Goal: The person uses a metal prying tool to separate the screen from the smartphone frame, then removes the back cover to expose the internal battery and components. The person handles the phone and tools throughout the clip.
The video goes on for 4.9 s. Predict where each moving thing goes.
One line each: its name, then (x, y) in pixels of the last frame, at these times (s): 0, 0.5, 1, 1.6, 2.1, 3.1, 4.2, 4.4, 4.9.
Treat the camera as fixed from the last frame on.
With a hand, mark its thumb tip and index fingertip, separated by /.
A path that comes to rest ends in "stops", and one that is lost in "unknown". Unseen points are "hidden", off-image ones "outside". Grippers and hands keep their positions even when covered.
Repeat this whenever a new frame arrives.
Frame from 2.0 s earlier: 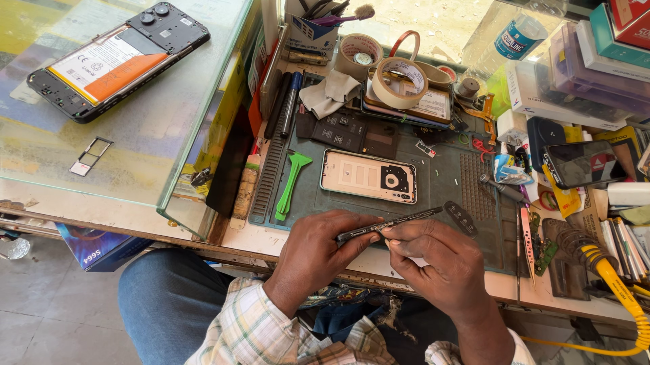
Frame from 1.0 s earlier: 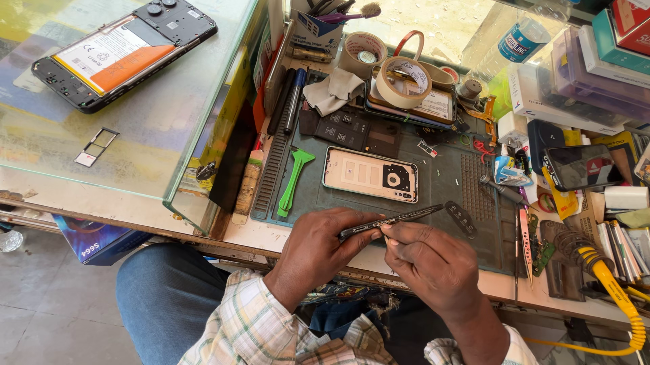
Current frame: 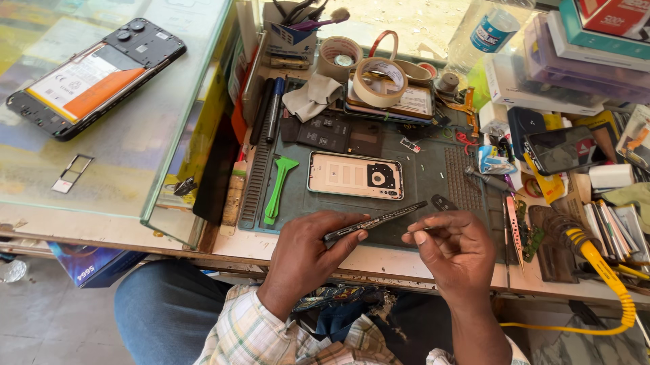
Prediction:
right hand: (420, 238)/(429, 226) (447, 229)/(446, 208) (396, 238)/(404, 217) (381, 234)/(387, 224) (380, 234)/(385, 225) (375, 232)/(380, 224) (372, 234)/(377, 226) (380, 234)/(384, 224) (385, 231)/(391, 222)

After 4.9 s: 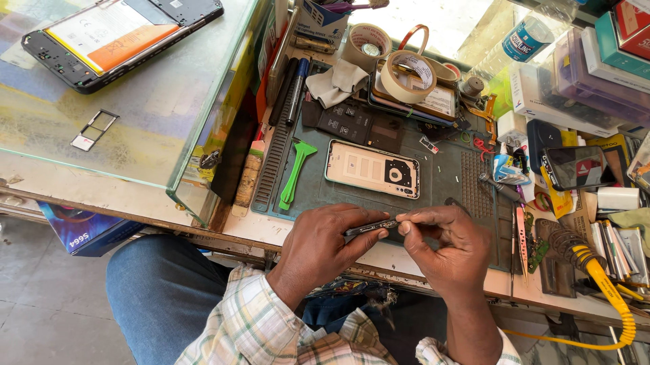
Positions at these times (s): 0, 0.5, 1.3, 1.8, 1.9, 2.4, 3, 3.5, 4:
black smartphone with cracked screen: (392, 223) (391, 224) (391, 224) (392, 224) (394, 224) (400, 243) (407, 238) (405, 234) (403, 228)
small thin dark metal blade: hidden hidden hidden hidden hidden (460, 250) (437, 266) hidden hidden
left hand: (387, 235)/(384, 217) (385, 236)/(382, 218) (385, 235)/(381, 218) (385, 234)/(383, 217) (385, 237)/(383, 219) (377, 279)/(393, 195) (386, 273)/(396, 191) (364, 263)/(402, 214) (370, 265)/(399, 216)
right hand: (407, 225)/(415, 217) (407, 225)/(414, 217) (403, 225)/(410, 218) (402, 227)/(409, 220) (418, 225)/(428, 216) (458, 252)/(484, 234) (431, 267)/(445, 258) (420, 265)/(434, 256) (426, 269)/(439, 256)

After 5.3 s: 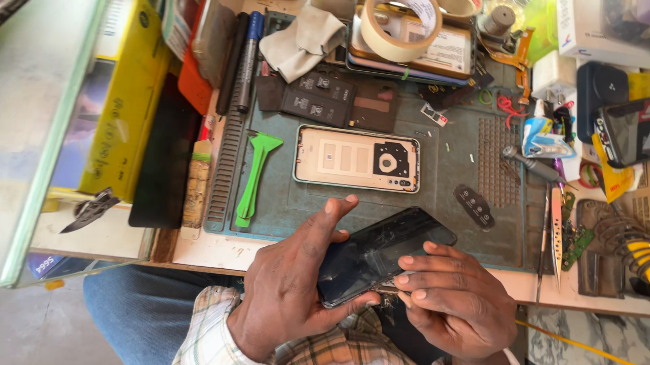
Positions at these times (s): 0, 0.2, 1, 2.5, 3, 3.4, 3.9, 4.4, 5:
left hand: (382, 303)/(328, 191) (377, 303)/(329, 193) (377, 304)/(333, 199) (377, 306)/(346, 216) (353, 295)/(377, 267) (355, 302)/(377, 270) (342, 293)/(369, 265) (347, 300)/(372, 270) (356, 300)/(364, 266)
right hand: (405, 299)/(423, 283) (405, 297)/(422, 283) (400, 305)/(412, 290) (403, 324)/(421, 314) (436, 315)/(453, 308) (491, 253)/(494, 240) (506, 235)/(508, 218) (415, 286)/(433, 234) (407, 284)/(434, 219)

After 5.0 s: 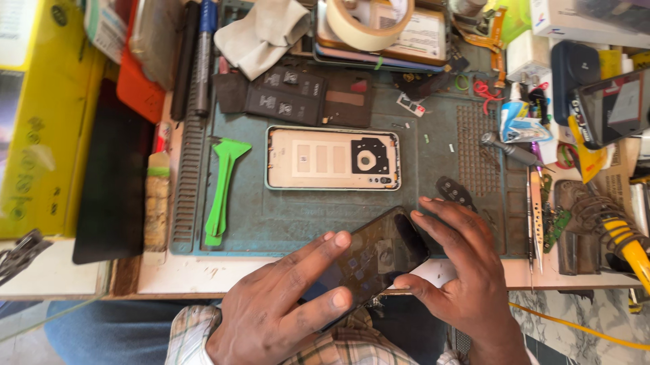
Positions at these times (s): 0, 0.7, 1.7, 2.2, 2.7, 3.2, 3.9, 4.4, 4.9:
black smartphone with cracked screen: (370, 262) (366, 263) (364, 259) (367, 262) (380, 271) (379, 274) (381, 287) (372, 294) (372, 280)
long metal prying tool: (529, 229) (529, 229) (529, 229) (529, 229) (529, 229) (529, 229) (529, 229) (565, 259) (503, 325)
left hand: (340, 308)/(347, 285) (333, 294)/(344, 282) (340, 305)/(339, 288) (333, 316)/(332, 254) (364, 309)/(332, 225) (362, 307)/(333, 217) (373, 313)/(333, 225) (365, 317)/(323, 229) (364, 320)/(346, 220)
right hand: (392, 286)/(419, 215) (389, 277)/(422, 230) (396, 280)/(423, 225) (393, 293)/(422, 229) (498, 257)/(509, 246) (606, 211)/(611, 192) (525, 218)/(543, 215) (543, 252)/(554, 244) (534, 331)/(445, 319)

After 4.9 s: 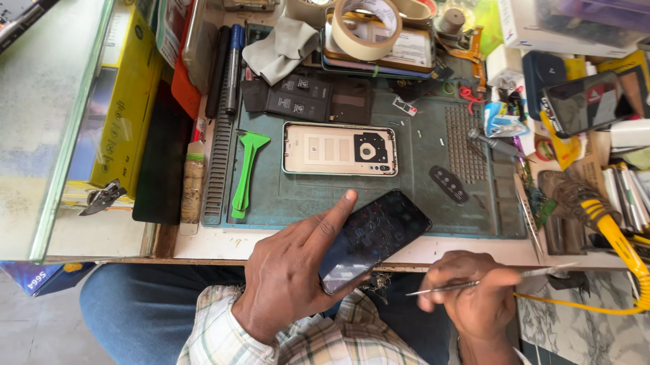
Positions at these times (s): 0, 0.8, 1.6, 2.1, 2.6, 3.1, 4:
long metal prying tool: (490, 280) (443, 302) (441, 302) (441, 301) (440, 300) (444, 302) (443, 306)
left hand: (368, 281)/(346, 187) (352, 269)/(338, 186) (345, 277)/(344, 190) (338, 278)/(345, 190) (348, 276)/(344, 189) (349, 274)/(345, 190) (358, 269)/(346, 186)
right hand: (516, 282)/(440, 282) (399, 277)/(402, 275) (393, 277)/(396, 271) (394, 278)/(397, 272) (393, 279)/(394, 271) (393, 279)/(395, 273) (386, 284)/(389, 276)

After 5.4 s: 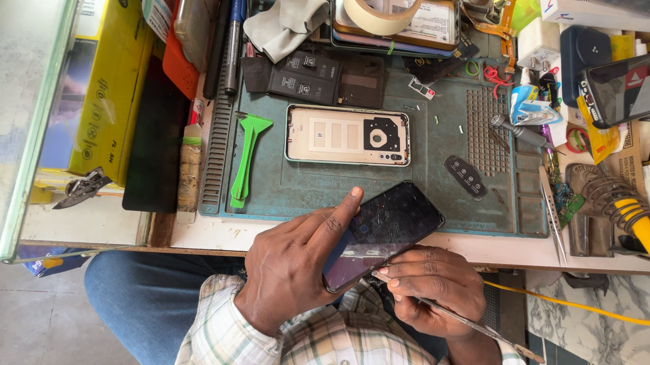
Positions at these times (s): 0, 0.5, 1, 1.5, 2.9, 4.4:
black smartphone with cracked screen: (383, 235) (382, 235) (381, 235) (381, 235) (351, 244) (370, 327)
long metal prying tool: (457, 316) (458, 314) (462, 311) (460, 312) (481, 230) (527, 229)
left hand: (366, 271)/(355, 185) (368, 272)/(355, 184) (366, 274)/(354, 184) (363, 276)/(356, 186) (341, 263)/(341, 237) (342, 333)/(338, 306)
right hand: (392, 287)/(398, 280) (391, 282)/(396, 278) (390, 286)/(394, 276) (392, 287)/(395, 278) (456, 234)/(479, 213) (401, 335)/(417, 319)

